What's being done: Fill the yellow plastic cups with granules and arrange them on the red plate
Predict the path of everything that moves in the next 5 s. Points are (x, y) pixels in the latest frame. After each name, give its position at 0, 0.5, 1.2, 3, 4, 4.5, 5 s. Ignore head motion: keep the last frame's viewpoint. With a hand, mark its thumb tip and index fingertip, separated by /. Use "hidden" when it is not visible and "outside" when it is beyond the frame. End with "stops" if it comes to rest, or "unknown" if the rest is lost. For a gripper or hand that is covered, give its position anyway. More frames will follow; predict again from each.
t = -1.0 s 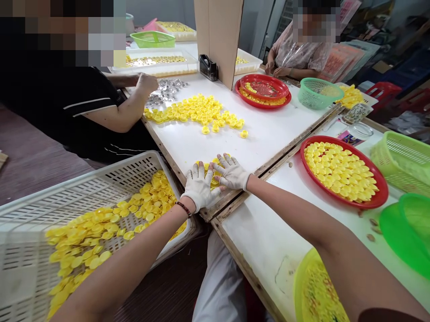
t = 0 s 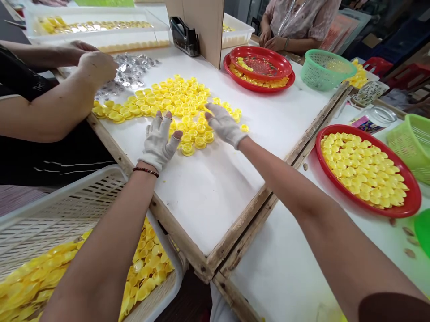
left hand: (180, 129)/(169, 114) (167, 184)/(167, 183) outside outside outside outside outside
right hand: (205, 116)/(204, 109) (235, 156)/(232, 157) outside unknown

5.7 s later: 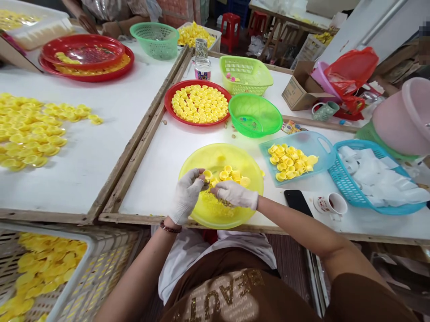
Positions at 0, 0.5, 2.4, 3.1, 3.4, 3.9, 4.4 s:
small yellow plastic cup: (206, 177) (223, 189) hidden (79, 189) stops
small yellow plastic cup: hidden hidden hidden (211, 180) (218, 185) (218, 187) (219, 190)
left hand: (207, 175)/(206, 172) (223, 188)/(223, 188) unknown
right hand: (209, 191)/(219, 198) (232, 153)/(230, 165) (203, 218)/(208, 215) (228, 163)/(228, 173) (226, 157)/(225, 170) (224, 154)/(224, 166) (228, 156)/(230, 165)

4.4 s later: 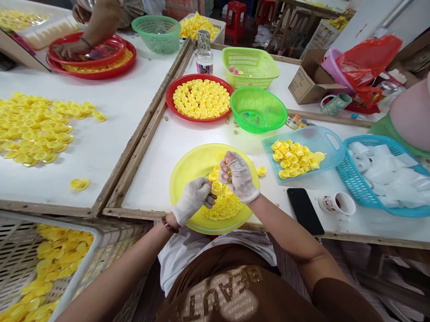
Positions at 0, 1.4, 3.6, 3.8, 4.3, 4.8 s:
small yellow plastic cup: (216, 187) (210, 185) (86, 197) stops
small yellow plastic cup: hidden hidden hidden (207, 183) (216, 190) (212, 188)
left hand: (213, 183)/(213, 188) (204, 180)/(207, 180) (209, 182)/(210, 175) (206, 189)/(211, 179) (218, 195)/(217, 185) (211, 193)/(212, 185)
right hand: (226, 152)/(228, 162) (214, 183)/(217, 181) (217, 176)/(221, 184) (222, 162)/(227, 173) (222, 154)/(224, 165) (213, 187)/(221, 186)

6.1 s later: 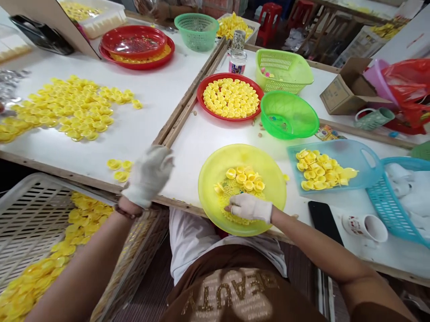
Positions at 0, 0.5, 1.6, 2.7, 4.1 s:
small yellow plastic cup: hidden (240, 187) (244, 189) (130, 152) (139, 153)
left hand: (182, 160)/(184, 154) (242, 185)/(241, 188) (245, 186)/(243, 188) (127, 150)/(127, 151) (248, 193)/(246, 186)
right hand: (225, 209)/(235, 212) (260, 162)/(256, 174) (266, 157)/(263, 171) (230, 209)/(233, 198) (268, 154)/(264, 168)

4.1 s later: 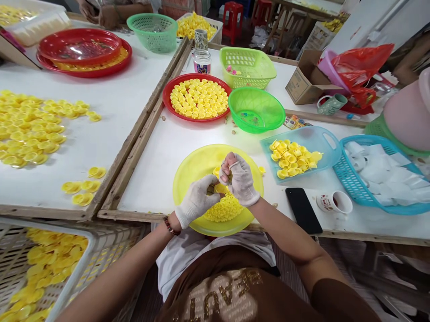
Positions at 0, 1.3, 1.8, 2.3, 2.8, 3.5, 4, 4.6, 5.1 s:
small yellow plastic cup: (220, 189) hidden (107, 161) stops
small yellow plastic cup: hidden hidden (215, 179) (222, 188) (223, 189) (221, 189) (220, 187) (88, 144) (99, 148)
left hand: (223, 194)/(220, 188) (137, 147)/(136, 142) (215, 184)/(216, 177) (223, 195)/(220, 190) (226, 197)/(221, 191) (225, 195)/(222, 186) (223, 193)/(222, 183) (98, 145)/(92, 140) (126, 135)/(122, 131)
right hand: (230, 153)/(231, 167) (208, 218)/(216, 216) (230, 164)/(233, 173) (230, 158)/(230, 168) (229, 160)/(228, 170) (230, 165)/(233, 173) (230, 172)/(233, 179) (210, 216)/(214, 207) (209, 192)/(215, 199)

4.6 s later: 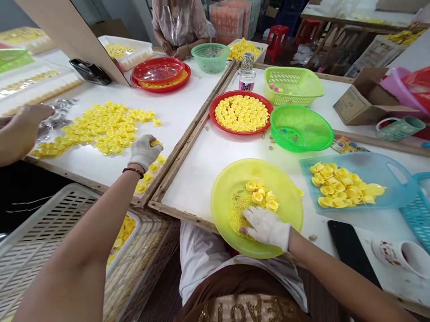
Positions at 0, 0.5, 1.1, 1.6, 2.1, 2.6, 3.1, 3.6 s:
small yellow plastic cup: (156, 144) (161, 148) (166, 151) stops
small yellow plastic cup: hidden hidden (260, 193) (259, 200) (208, 167) (144, 168) stops
left hand: (161, 145)/(158, 141) (183, 140)/(180, 136) (258, 198)/(257, 192) (258, 207)/(257, 198) (210, 171)/(208, 163) (151, 163)/(143, 165) (251, 189)/(254, 186) (265, 207)/(263, 199)
right hand: (242, 228)/(246, 220) (249, 204)/(252, 212) (284, 168)/(278, 181) (282, 170)/(279, 183) unknown

